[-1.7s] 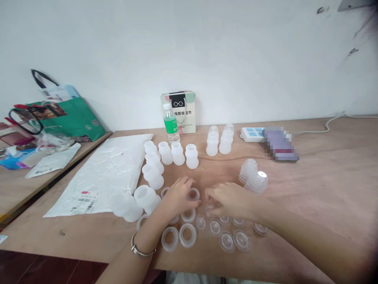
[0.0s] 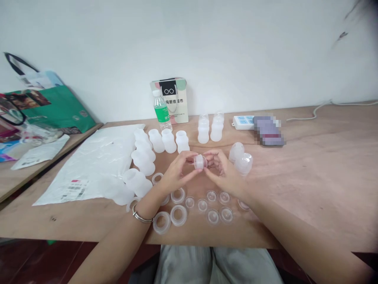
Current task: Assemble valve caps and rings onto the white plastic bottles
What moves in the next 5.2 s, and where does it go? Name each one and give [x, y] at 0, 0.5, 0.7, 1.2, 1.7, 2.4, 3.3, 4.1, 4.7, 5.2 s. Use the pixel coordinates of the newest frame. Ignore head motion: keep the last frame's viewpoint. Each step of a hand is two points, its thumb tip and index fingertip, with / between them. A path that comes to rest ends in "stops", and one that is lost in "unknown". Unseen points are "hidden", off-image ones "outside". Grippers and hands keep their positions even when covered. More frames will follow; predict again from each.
white plastic screw ring: [198, 162] [196, 161] [196, 161] [196, 162] [198, 163] [200, 164] [201, 165] [202, 163] [191, 162] [187, 163]
clear silicone valve nipple: [203, 162] [195, 161] [195, 161] [195, 162] [197, 163] [198, 164] [196, 164] [197, 163] [186, 161] [181, 164]
left hand: [199, 172]/[200, 156] [197, 171]/[191, 161] [197, 172]/[192, 161] [199, 174]/[192, 161] [198, 174]/[192, 166] [194, 169]/[198, 166] [191, 166]/[191, 169] [191, 167]/[191, 166] [195, 173]/[192, 155] [193, 175]/[187, 156]
right hand: [204, 169]/[204, 156] [202, 169]/[203, 158] [201, 172]/[203, 159] [201, 171]/[200, 165] [199, 172]/[203, 156] [199, 171]/[201, 161] [200, 173]/[202, 162] [200, 170]/[203, 161] [199, 151]/[202, 147] [178, 147]/[185, 144]

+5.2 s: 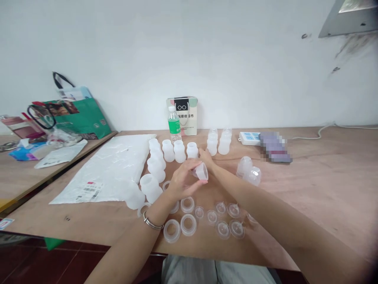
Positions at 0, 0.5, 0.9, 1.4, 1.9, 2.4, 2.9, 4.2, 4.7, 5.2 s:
white plastic screw ring: [201, 171] [194, 167] [202, 178] [201, 176] [202, 175] [204, 173] [206, 171] [204, 171] [205, 173] [194, 169]
clear silicone valve nipple: [196, 172] [189, 168] [196, 178] [195, 176] [196, 172] [197, 172] [198, 170] [197, 169] [198, 171] [188, 167]
white plastic bottle: [193, 151] [220, 169] [224, 180] [225, 182] [225, 180] [227, 177] [227, 176] [224, 177] [224, 182] [214, 179]
left hand: [206, 183]/[202, 164] [200, 175]/[193, 159] [207, 191]/[207, 168] [203, 184]/[204, 170] [206, 181]/[206, 171] [205, 184]/[207, 165] [203, 178]/[206, 165] [208, 177]/[204, 163] [208, 182]/[205, 164] [209, 182]/[206, 167]
right hand: [189, 157]/[196, 155] [214, 181]/[217, 163] [226, 190]/[226, 170] [227, 192]/[224, 174] [226, 189]/[223, 174] [226, 182]/[224, 171] [227, 176]/[225, 170] [225, 177]/[223, 171] [227, 176]/[223, 179] [240, 175]/[242, 167]

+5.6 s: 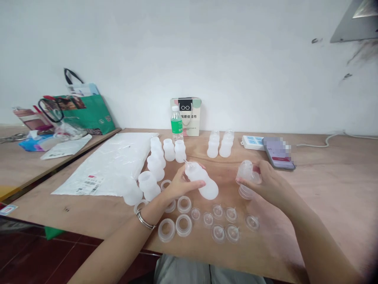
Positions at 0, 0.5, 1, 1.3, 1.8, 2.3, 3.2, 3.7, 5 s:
white plastic screw ring: [192, 170] [194, 172] [205, 178] [205, 176] [205, 175] [205, 176] [221, 143] [220, 147] [220, 147]
clear silicone valve nipple: [188, 165] [192, 169] [207, 173] [209, 170] [208, 171] [208, 171] [222, 137] [221, 141] [221, 141]
white plastic bottle: [203, 182] [202, 183] [198, 193] [198, 192] [197, 192] [197, 193] [219, 154] stops
clear dome cap: [253, 181] [273, 162] [216, 166] [210, 170] [209, 171] [208, 172] [222, 137] [221, 141] [221, 141]
white plastic screw ring: [184, 204] [184, 204] [184, 204] [184, 204] [184, 204] [184, 204] [184, 204] [184, 204] [197, 165]
clear silicone valve nipple: [232, 215] [232, 215] [232, 215] [232, 215] [232, 215] [232, 215] [232, 215] [232, 215] [213, 170]
left hand: [206, 184]/[203, 171] [208, 185]/[207, 173] [214, 192]/[212, 176] [215, 192]/[212, 173] [215, 191]/[206, 170] [217, 195]/[204, 168] [198, 169]/[197, 159] [193, 213]/[198, 194] [198, 169]/[198, 156]
right hand: [238, 178]/[253, 173] [262, 162]/[275, 154] [213, 171]/[221, 159] [209, 179]/[211, 160] [208, 182]/[208, 161] [207, 184]/[206, 161] [218, 148]/[221, 137] [219, 168]/[220, 163] [208, 171]/[214, 167]

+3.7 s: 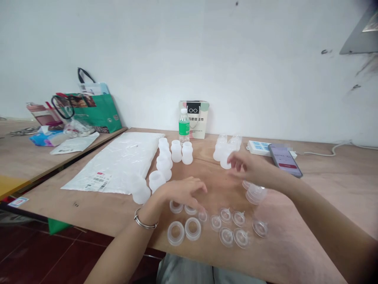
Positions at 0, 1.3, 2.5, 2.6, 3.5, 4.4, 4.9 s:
white plastic screw ring: [191, 207] [207, 167] [216, 175] [216, 176] [216, 179] [212, 172] hidden
clear silicone valve nipple: [239, 218] [224, 173] [214, 175] [214, 176] [211, 177] [207, 171] hidden
left hand: [204, 214]/[207, 196] [209, 171]/[208, 158] [212, 177]/[210, 175] [212, 177]/[210, 176] [209, 175]/[206, 178] [211, 174]/[205, 171] unknown
right hand: [230, 171]/[230, 166] [219, 174]/[224, 170] [216, 184]/[221, 173] [215, 183]/[221, 170] [214, 186]/[215, 176] [210, 183]/[218, 163] [153, 181]/[153, 176]

